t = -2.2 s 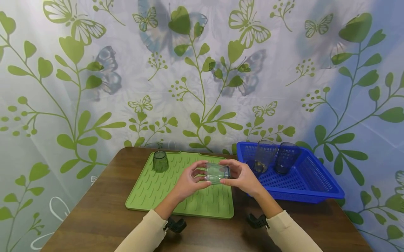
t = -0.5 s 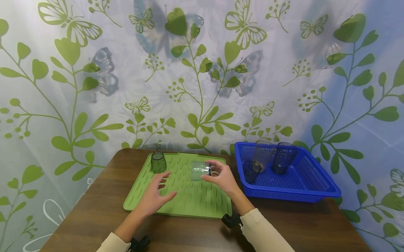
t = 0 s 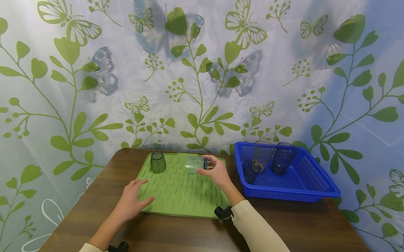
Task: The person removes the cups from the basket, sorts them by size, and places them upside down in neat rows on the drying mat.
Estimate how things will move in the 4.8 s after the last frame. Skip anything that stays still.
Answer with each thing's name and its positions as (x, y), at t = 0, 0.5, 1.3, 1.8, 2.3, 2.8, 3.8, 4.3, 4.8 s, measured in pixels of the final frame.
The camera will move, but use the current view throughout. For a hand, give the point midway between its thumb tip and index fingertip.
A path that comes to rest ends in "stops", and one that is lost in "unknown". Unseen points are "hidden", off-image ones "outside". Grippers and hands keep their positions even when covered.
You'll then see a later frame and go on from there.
small pale blue glass: (196, 165) (195, 162) (195, 157) (193, 158) (192, 159) (190, 159) stops
left hand: (153, 190) (143, 194) (138, 198) stops
right hand: (201, 163) (199, 160) (199, 155) (197, 154) (193, 155) (191, 155) (190, 157) stops

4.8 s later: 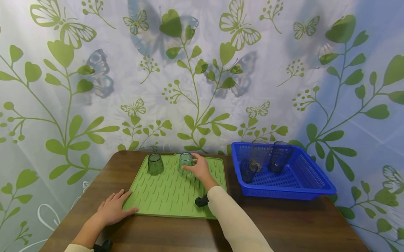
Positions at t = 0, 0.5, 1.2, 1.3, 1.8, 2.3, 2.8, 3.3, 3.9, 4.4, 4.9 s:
right hand: (189, 160) (191, 161) (196, 166) (197, 167) (209, 170) (227, 169) (248, 164) (257, 162) (257, 162) (256, 166) (255, 168)

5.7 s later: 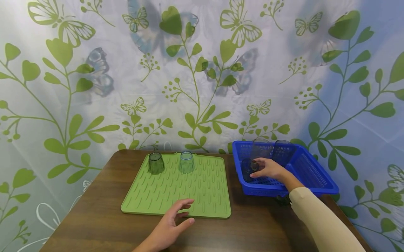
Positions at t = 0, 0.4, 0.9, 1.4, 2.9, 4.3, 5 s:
small dark gray glass: (248, 169) (248, 169) (250, 168) (251, 165) (230, 170) (216, 183) (216, 184)
left hand: (197, 210) (200, 210) (201, 206) (201, 192) (210, 180) (213, 181) (213, 182)
right hand: (255, 169) (254, 169) (255, 168) (256, 163) (235, 170) (217, 184) (216, 186)

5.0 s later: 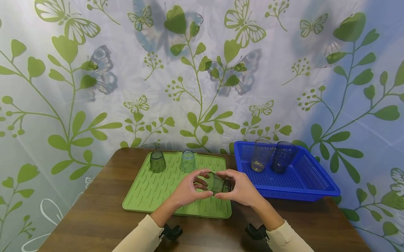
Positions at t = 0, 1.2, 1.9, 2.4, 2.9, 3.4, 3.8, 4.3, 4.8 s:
small dark gray glass: (218, 183) (213, 183) (209, 179) (210, 169) (211, 164) (212, 160) stops
left hand: (214, 182) (206, 182) (199, 180) (179, 180) (159, 187) (147, 191) (142, 193) (139, 197) (137, 197)
right hand: (217, 185) (218, 182) (215, 177) (216, 167) (217, 161) (218, 157) stops

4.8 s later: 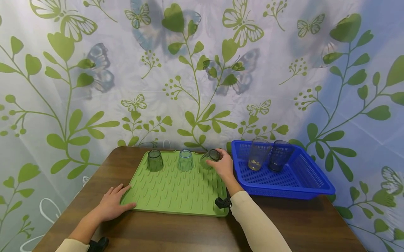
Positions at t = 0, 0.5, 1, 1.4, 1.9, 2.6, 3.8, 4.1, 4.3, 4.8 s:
right hand: (214, 155) (214, 155) (215, 157) (215, 157) (214, 158) (215, 159) (214, 168) (216, 170) (222, 171) (238, 169)

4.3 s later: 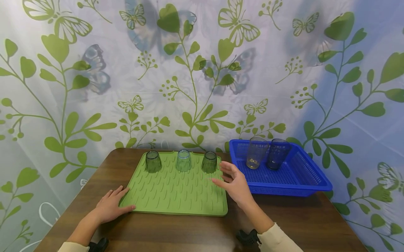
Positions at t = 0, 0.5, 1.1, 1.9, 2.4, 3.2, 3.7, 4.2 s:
right hand: (220, 170) (236, 168) (255, 161) (278, 147) (284, 141) (286, 140) (286, 142) (286, 145)

